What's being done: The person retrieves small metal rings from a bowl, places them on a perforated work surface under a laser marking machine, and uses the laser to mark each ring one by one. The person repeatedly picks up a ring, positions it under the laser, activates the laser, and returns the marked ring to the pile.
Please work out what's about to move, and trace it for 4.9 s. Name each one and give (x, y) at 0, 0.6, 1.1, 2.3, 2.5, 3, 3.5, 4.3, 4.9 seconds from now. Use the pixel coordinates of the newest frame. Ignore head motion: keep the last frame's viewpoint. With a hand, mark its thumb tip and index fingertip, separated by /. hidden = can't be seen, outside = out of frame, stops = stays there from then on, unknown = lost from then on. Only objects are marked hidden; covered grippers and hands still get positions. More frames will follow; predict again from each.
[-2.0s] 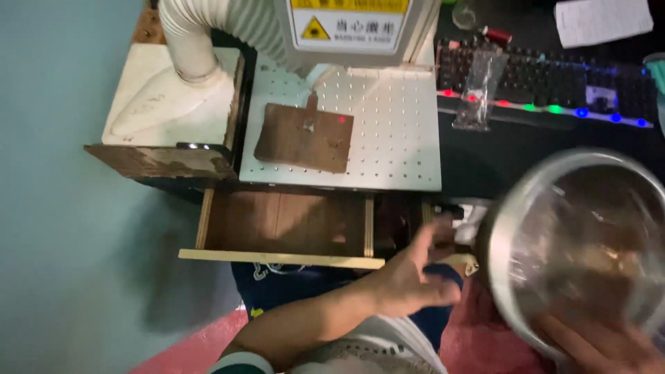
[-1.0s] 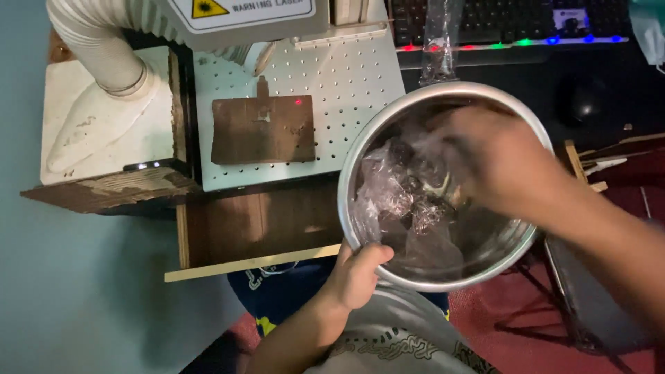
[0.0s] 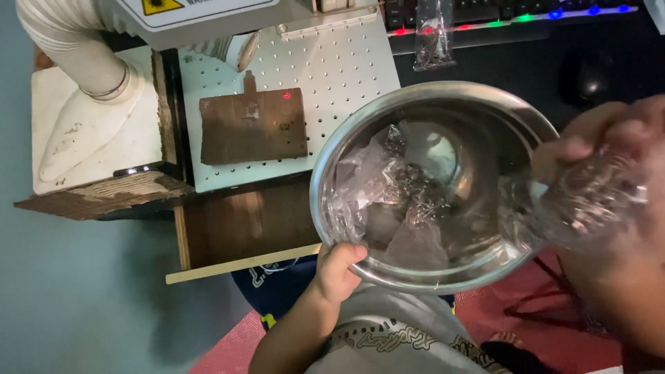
stainless steel bowl: (436, 185) (455, 179) (421, 179) (408, 184) (401, 185) (379, 195) (310, 242) (645, 204) hidden
fuller clear bag of rings: (587, 197) (543, 189) (505, 182) (549, 165) (584, 208) (549, 158) (420, 115) (443, 88) (443, 88)
clear bag of rings with white label: hidden (396, 183) (456, 142) (569, 144) (600, 179) (562, 132) (416, 97) (416, 82) (416, 82)
left hand: (360, 248)/(373, 218) (380, 239)/(395, 205) (361, 240)/(369, 214) (344, 249)/(348, 209) (331, 231)/(336, 192) (302, 248)/(330, 211) (254, 284)/(282, 255) (438, 238)/(424, 177) (349, 235)/(356, 222)
right hand: (629, 188)/(630, 136) (386, 186)/(380, 168) (475, 134)/(466, 130) (586, 88)/(569, 56) (563, 134)/(548, 80) (579, 69)/(554, 64) (405, 104)/(408, 63) (627, 280)/(636, 258) (613, 137)/(625, 128)

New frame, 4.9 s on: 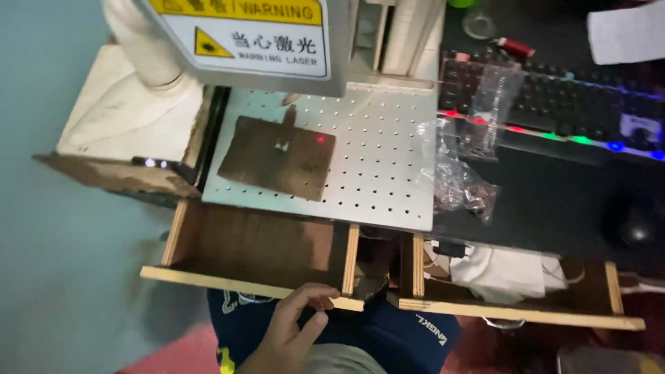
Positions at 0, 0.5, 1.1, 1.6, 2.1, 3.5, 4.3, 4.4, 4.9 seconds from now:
fuller clear bag of rings: (472, 194) (472, 194) (472, 194) (472, 194) (472, 194) (442, 158) (504, 173) stops
clear bag of rings with white label: (445, 179) (445, 179) (445, 179) (445, 179) (445, 179) (305, 243) (322, 248) stops
left hand: (323, 307)/(338, 293) (365, 306)/(364, 288) (314, 300)/(316, 288) (292, 294)/(295, 282) (282, 295)/(282, 283) (296, 218)/(326, 210) (278, 227)/(299, 206) (272, 225)/(282, 200) (251, 228)/(272, 203)
right hand: (645, 290)/(661, 285) (651, 365)/(661, 369) (445, 204)/(464, 157) (498, 96)/(520, 89) unknown

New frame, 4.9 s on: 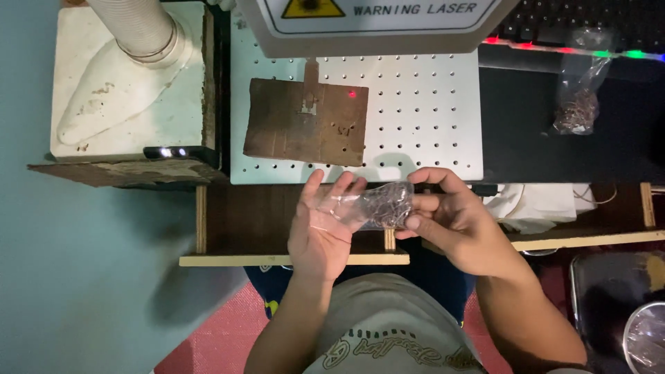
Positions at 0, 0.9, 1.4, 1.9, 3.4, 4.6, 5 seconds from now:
clear bag of rings with white label: (374, 206) (376, 212) (385, 212) (385, 218) (519, 142) (533, 62) (533, 62)
brown rectangular jig board: (306, 122) (306, 122) (306, 122) (306, 122) (306, 122) (349, 92) (353, 95)
left hand: (302, 203)/(316, 173) (298, 193)/(336, 185) (319, 189)/(348, 190) (341, 192)/(360, 192) (330, 196)/(345, 207) (377, 179)/(353, 176) (397, 172)/(377, 161)
right hand: (409, 223)/(404, 179) (387, 228)/(386, 207) (399, 223)/(382, 206) (394, 225)/(377, 209) (517, 163)/(511, 147) (387, 136)/(383, 73) (389, 135)/(382, 46)

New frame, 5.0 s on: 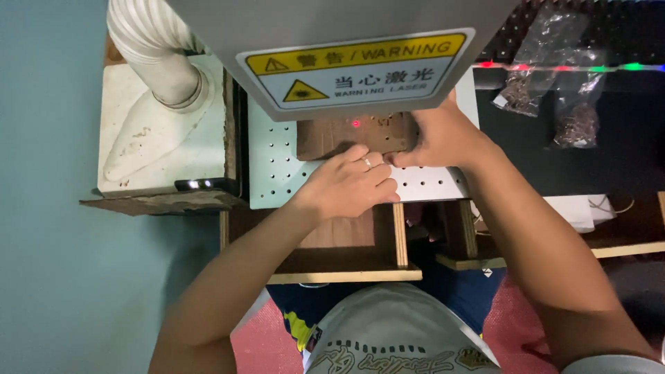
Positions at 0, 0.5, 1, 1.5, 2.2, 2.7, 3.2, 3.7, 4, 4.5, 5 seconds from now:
brown rectangular jig board: (355, 127) (354, 127) (339, 135) stops
small metal ring: hidden hidden hidden (380, 183) (397, 167) (406, 158) (383, 170) (391, 144) (383, 178) (365, 160) (363, 121)
left hand: (399, 196)/(380, 185) (397, 188)/(384, 181) (377, 202)/(361, 186) (365, 195)/(357, 191) (324, 161)/(317, 135) (329, 170)/(323, 144) (363, 180)/(362, 159) (348, 168)/(340, 152) (367, 175)/(365, 160) (360, 165)/(361, 162) (338, 143)/(331, 128)
right hand: (391, 161)/(379, 83) (387, 161)/(378, 88) (393, 171)/(401, 112) (379, 185)/(382, 180) (399, 166)/(399, 164) (407, 158)/(412, 149) (387, 167)/(394, 163) (396, 142)/(399, 138) (386, 171)/(384, 162) (368, 160)/(370, 162) (379, 119)/(377, 120)

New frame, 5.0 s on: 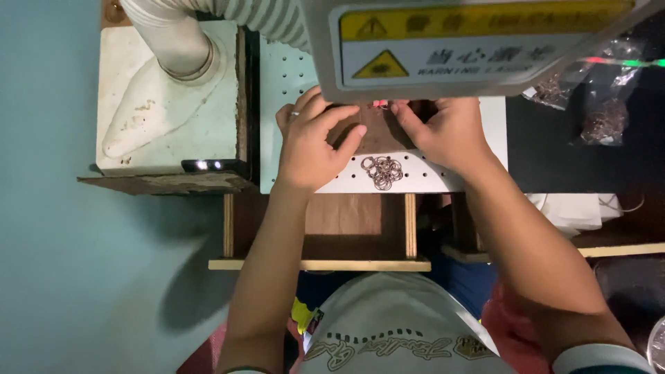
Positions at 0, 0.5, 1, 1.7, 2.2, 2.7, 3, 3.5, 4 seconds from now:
left hand: (358, 127)/(352, 110) (359, 120)/(350, 110) (355, 105)/(353, 102) (353, 108)/(350, 105) (362, 103)/(355, 108) (350, 158)/(313, 114) (342, 150)/(322, 123) (344, 149)/(323, 115) (343, 150)/(320, 113)
right hand: (403, 103)/(401, 104) (399, 102)/(401, 105) (390, 106)/(393, 106) (387, 106)/(391, 103) (382, 105)/(387, 98) (423, 159)/(431, 134) (422, 150)/(430, 129) (418, 147)/(432, 132) (421, 156)/(431, 127)

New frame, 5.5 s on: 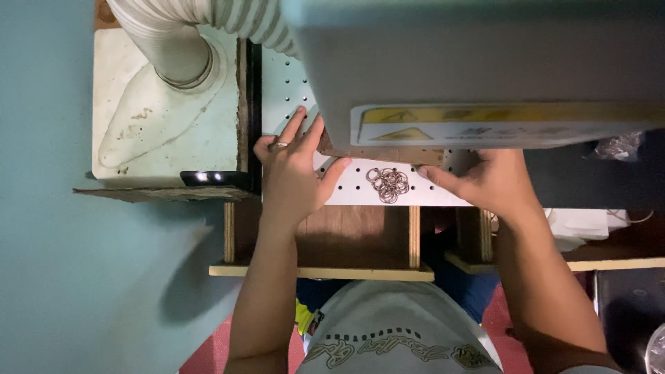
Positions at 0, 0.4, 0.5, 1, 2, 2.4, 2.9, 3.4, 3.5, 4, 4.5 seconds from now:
brown rectangular jig board: (382, 153) (382, 152) (382, 152) (383, 151) (383, 148) (382, 140) (384, 133) (387, 139) stops
left hand: (351, 163)/(320, 122) (351, 163)/(320, 122) (351, 163)/(320, 122) (350, 164)/(321, 118) (351, 164)/(322, 114) (349, 163)/(325, 113) (347, 164)/(340, 127) (391, 208)/(383, 191) (394, 206)/(389, 185) (387, 198)/(384, 184) (388, 199)/(384, 186)
right hand: (430, 170)/(439, 148) (432, 173)/(443, 153) (429, 171)/(440, 148) (434, 171)/(441, 147) (440, 181)/(456, 139) (458, 134)/(477, 98) (404, 104)/(407, 100) (408, 113)/(411, 111) (407, 115)/(410, 113) (412, 186)/(417, 180) (415, 183)/(411, 182)

